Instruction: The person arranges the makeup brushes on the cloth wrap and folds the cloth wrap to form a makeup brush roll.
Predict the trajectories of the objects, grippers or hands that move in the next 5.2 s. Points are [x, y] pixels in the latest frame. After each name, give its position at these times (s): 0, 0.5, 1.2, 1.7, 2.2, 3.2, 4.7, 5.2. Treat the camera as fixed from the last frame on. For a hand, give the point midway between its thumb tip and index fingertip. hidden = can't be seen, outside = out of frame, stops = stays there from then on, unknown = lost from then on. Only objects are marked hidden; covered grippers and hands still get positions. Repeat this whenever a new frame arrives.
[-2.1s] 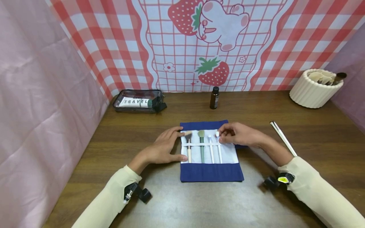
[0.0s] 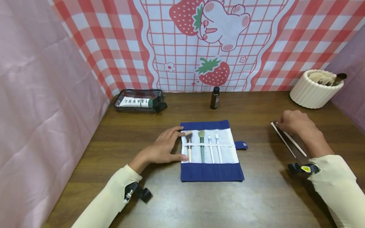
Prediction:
thin pale makeup brush with small tip: [283, 140] [283, 140] [277, 133] [253, 119] [230, 117] [223, 135] [224, 148] [224, 148]
right hand: [279, 127] [276, 126] [268, 119] [249, 102] [231, 103] [221, 119] [240, 124] [275, 121]

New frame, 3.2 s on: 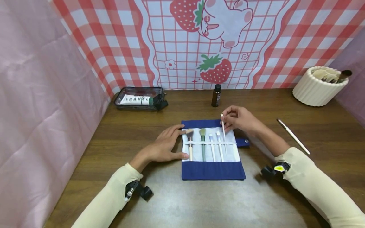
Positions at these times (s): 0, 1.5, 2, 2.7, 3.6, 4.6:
thin pale makeup brush with small tip: [224, 134] [225, 146] stops
cream makeup brush with dark tip: [293, 136] [293, 136] [293, 136] [298, 136] [257, 120] [231, 126]
right hand: [222, 117] [242, 122] [277, 119] [281, 122] [249, 102] [228, 109]

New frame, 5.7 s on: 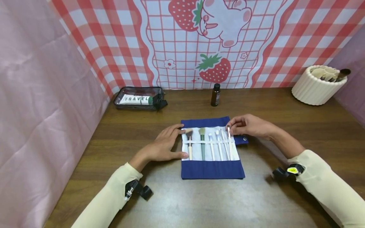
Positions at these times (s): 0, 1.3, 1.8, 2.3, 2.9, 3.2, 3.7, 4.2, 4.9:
navy and white cloth brush wrap: [211, 149] [210, 147] [215, 145] [213, 137] [211, 137] [210, 136] [210, 134] stops
white makeup brush with white bristles: [220, 145] [219, 146] [223, 141] [217, 128] [210, 128] stops
thin pale makeup brush with small tip: [224, 145] [223, 145] [228, 139] [218, 124] [209, 123] stops
cream makeup brush with dark tip: [230, 144] [229, 144] [233, 138] [219, 121] [209, 119] stops
left hand: [187, 142] [182, 133] [182, 136] [185, 150] [191, 157] [192, 158] [189, 148] [188, 140] [188, 149]
right hand: [228, 130] [192, 170] [203, 172] [233, 159] [240, 148] [236, 152] [236, 146] [236, 139] [236, 146]

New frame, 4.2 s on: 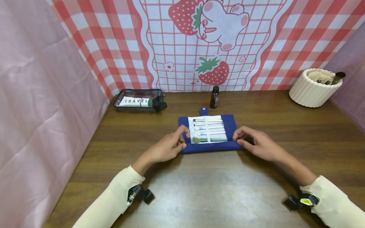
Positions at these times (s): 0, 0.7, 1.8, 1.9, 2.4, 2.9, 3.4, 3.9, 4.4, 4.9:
thin pale makeup brush with small tip: [209, 125] [208, 125] [210, 128] [209, 128] [209, 128] [209, 130] [208, 134] hidden hidden hidden
cream makeup brush with dark tip: [208, 120] [208, 120] [210, 124] [209, 124] [209, 124] [209, 127] [209, 131] stops
left hand: [187, 142] [188, 150] [186, 138] [186, 138] [187, 144] [186, 140] [186, 136] stops
right hand: [235, 140] [234, 147] [235, 139] [235, 140] [234, 143] [234, 138] [235, 135] [235, 135] [234, 131] [233, 136]

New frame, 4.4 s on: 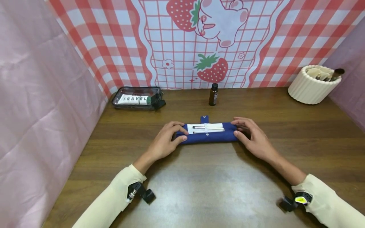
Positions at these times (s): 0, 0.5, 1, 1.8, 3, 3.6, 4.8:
right hand: [233, 128] [232, 134] [231, 134] [230, 136] [228, 135] [213, 127] [206, 133]

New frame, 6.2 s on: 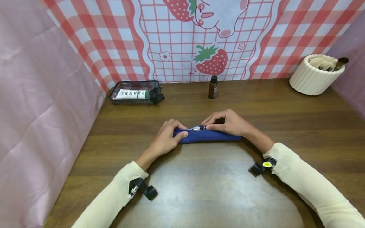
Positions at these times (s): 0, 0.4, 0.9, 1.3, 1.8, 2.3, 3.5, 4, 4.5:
navy and white cloth brush wrap: [206, 136] [207, 135] [207, 137] [207, 138] [207, 142] [206, 144] [205, 137] stops
left hand: [187, 132] [187, 132] [187, 132] [187, 133] [187, 133] [187, 133] [186, 134] [165, 121] unknown
right hand: [205, 127] [206, 129] [208, 133] [206, 134] [205, 137] [205, 139] [212, 130] [239, 114] unknown

